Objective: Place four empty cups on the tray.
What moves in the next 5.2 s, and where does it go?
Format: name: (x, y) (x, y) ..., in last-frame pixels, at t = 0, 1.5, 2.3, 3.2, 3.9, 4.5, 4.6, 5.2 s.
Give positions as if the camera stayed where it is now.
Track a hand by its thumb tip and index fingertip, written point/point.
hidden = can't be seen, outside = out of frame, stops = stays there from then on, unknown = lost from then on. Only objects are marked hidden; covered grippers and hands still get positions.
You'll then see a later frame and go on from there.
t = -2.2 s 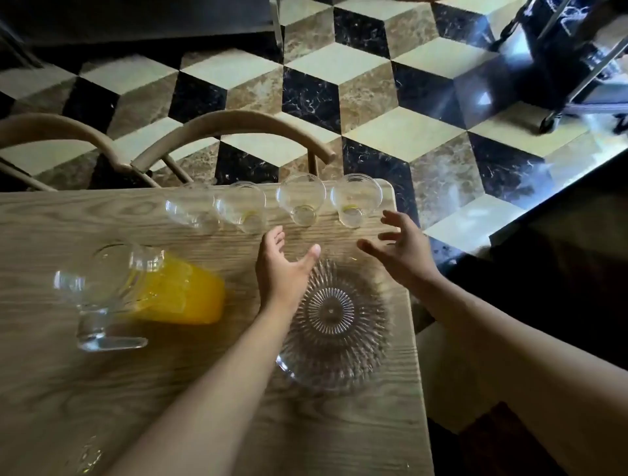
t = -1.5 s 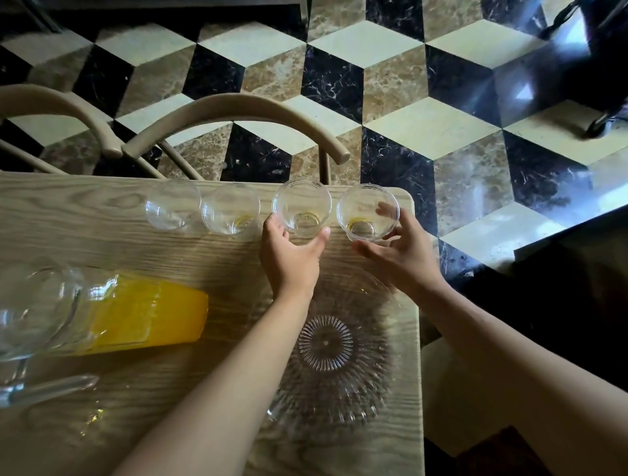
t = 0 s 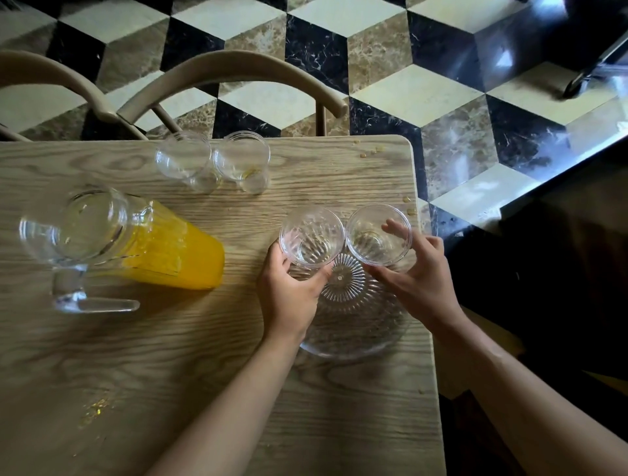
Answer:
clear plastic cup: (244, 162) (244, 162) (244, 162) (244, 162) (249, 156) (279, 34) (331, 31) (406, 289)
clear plastic cup: (188, 161) (188, 161) (188, 161) (188, 161) (184, 148) outside outside (270, 310)
left hand: (334, 264)/(297, 238) (305, 326)/(238, 266) outside (191, 200)/(174, 157) (185, 178)/(174, 141) (76, 29)/outside (82, 47)/outside (312, 338)/(254, 278)
right hand: (367, 271)/(386, 225) (362, 322)/(433, 225) (221, 235)/(273, 80) (276, 201)/(273, 153) (251, 190)/(251, 145) (286, 119)/(289, 15) (324, 126)/(332, 9) (387, 337)/(402, 268)

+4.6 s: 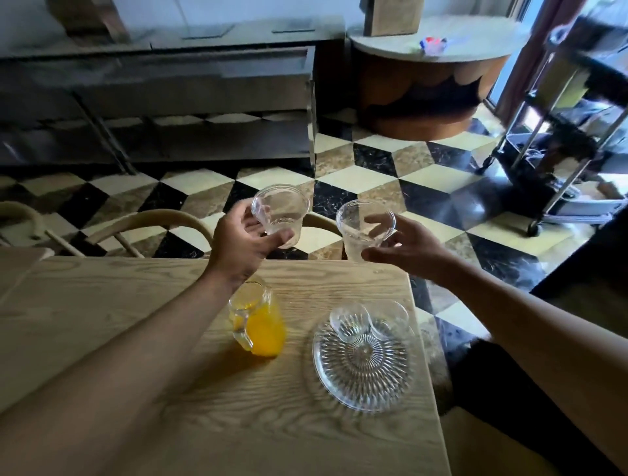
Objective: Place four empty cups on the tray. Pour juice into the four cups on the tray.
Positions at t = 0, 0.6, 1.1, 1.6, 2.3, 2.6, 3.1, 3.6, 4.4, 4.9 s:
clear plastic cup: (364, 229) (405, 340) (391, 362) stops
clear plastic cup: (282, 213) (333, 341) (342, 356) (344, 357) stops
left hand: (293, 234)/(270, 202) (355, 362)/(320, 331) (354, 385)/(330, 347) (352, 389)/(331, 352) (350, 393)/(330, 352) (350, 392)/(334, 351) (348, 393)/(329, 354) (326, 408)/(301, 371) (247, 379)/(216, 349) (251, 350)/(245, 296)
right hand: (363, 257)/(364, 222) (396, 369)/(402, 330) (387, 391)/(395, 353) (389, 392)/(395, 352) (395, 392)/(396, 354) (394, 392)/(395, 354) (397, 390)/(400, 358) (399, 399)/(410, 383) (269, 346)/(272, 338) (248, 324)/(243, 339)

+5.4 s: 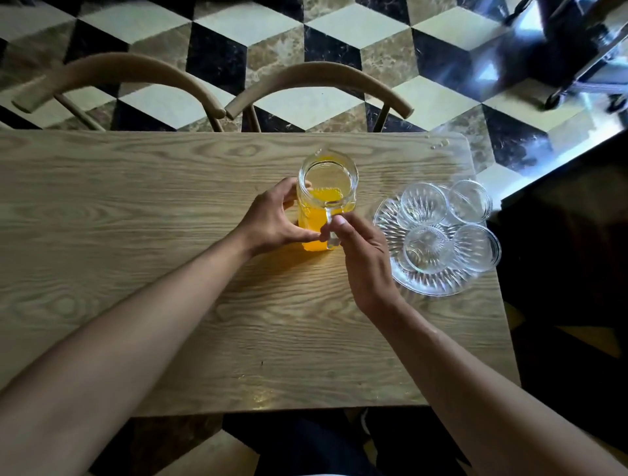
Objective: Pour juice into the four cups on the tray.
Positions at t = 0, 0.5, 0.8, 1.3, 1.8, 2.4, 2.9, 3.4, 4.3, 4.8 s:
glass pitcher of orange juice: (326, 201) (334, 239) (374, 275) (522, 327) (608, 285) (599, 261) (565, 259) stops
left hand: (319, 240)/(311, 188) (347, 272)/(313, 233) (389, 310)/(341, 262) (521, 355)/(455, 310) (592, 329)/(544, 282) (602, 296)/(538, 270) (591, 281)/(518, 276) (572, 269)/(524, 280) (589, 268)/(538, 283) (583, 270)/(539, 283)
right hand: (337, 220)/(324, 235) (371, 242)/(375, 262) (428, 272)/(433, 297) (607, 317)/(601, 341) outside outside (581, 226)/(609, 248) (561, 227)/(600, 246) (543, 222)/(588, 238) (534, 225)/(577, 240)

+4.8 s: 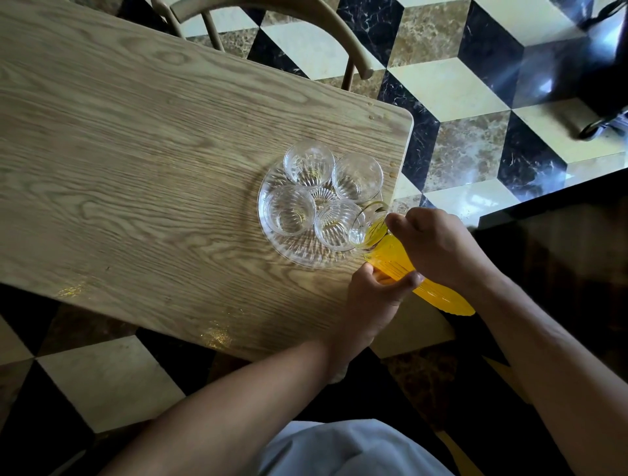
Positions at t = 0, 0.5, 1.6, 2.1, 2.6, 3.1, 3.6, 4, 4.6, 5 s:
glass pitcher of orange juice: (409, 259) (409, 260) (409, 262) (410, 261) (411, 261) (412, 260) (411, 258) (407, 254) (424, 228) (428, 212)
left hand: (423, 278)/(392, 281) (419, 274)/(392, 283) (423, 275)/(390, 287) (423, 273)/(399, 286) (423, 274)/(399, 287) (425, 273)/(402, 286) (424, 269)/(394, 282) (418, 263)/(380, 271) (450, 236)/(396, 248) (438, 218)/(407, 233)
right hand: (389, 215)/(419, 242) (382, 211)/(411, 239) (377, 211)/(407, 238) (374, 209)/(401, 236) (374, 209)/(402, 237) (375, 207)/(403, 235) (376, 206)/(404, 234) (387, 205)/(411, 230) (410, 176)/(435, 199) (404, 155)/(429, 182)

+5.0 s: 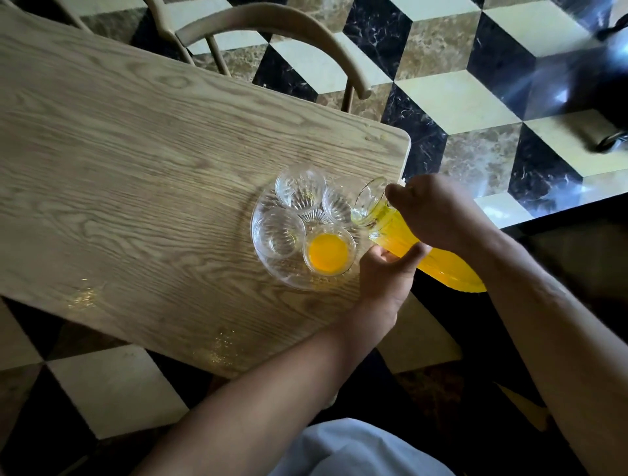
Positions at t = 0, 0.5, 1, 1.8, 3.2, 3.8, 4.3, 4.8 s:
glass pitcher of orange juice: (417, 240) (419, 231) (418, 229) (420, 230) (418, 232) (418, 231) (410, 225) (389, 215)
left hand: (429, 246)/(398, 260) (433, 234)/(400, 254) (432, 231)/(402, 254) (433, 232)/(409, 255) (430, 233)/(403, 256) (427, 231)/(395, 252) (419, 223)/(380, 249) (394, 204)/(362, 239)
right hand: (392, 183)/(417, 211) (386, 175)/(415, 200) (380, 175)/(409, 198) (377, 177)/(405, 198) (374, 174)/(401, 196) (381, 173)/(407, 196) (373, 162)/(396, 188) (340, 148)/(371, 172)

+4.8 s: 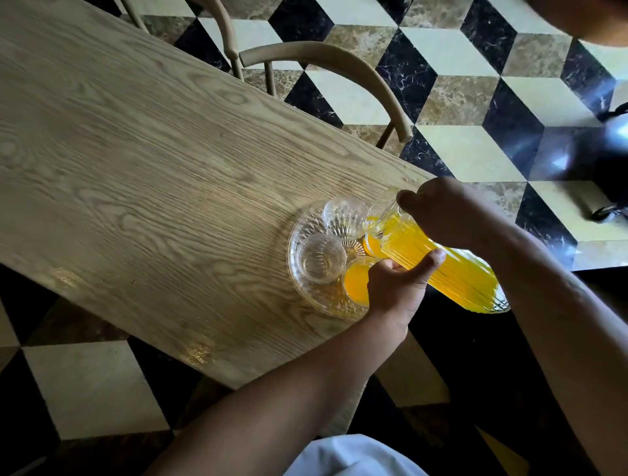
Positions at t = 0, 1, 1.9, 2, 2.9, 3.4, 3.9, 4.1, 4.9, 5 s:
glass pitcher of orange juice: (439, 259) (425, 249) (423, 251) (422, 250) (425, 251) (425, 247) (427, 255) (424, 264) (401, 285) (401, 285)
left hand: (445, 250)/(404, 276) (431, 240)/(403, 271) (433, 244)/(408, 275) (433, 244)/(408, 274) (437, 244)/(410, 271) (434, 243)/(408, 269) (435, 254)/(398, 275) (430, 265)/(394, 283) (413, 283)/(390, 300) (412, 284)/(394, 301)
right hand: (402, 190)/(427, 217) (379, 182)/(406, 202) (377, 183)/(407, 204) (377, 184)/(407, 204) (378, 184)/(406, 204) (382, 178)/(410, 202) (387, 187)/(413, 215) (381, 196)/(410, 224) (349, 224)/(380, 246) (348, 226)/(380, 249)

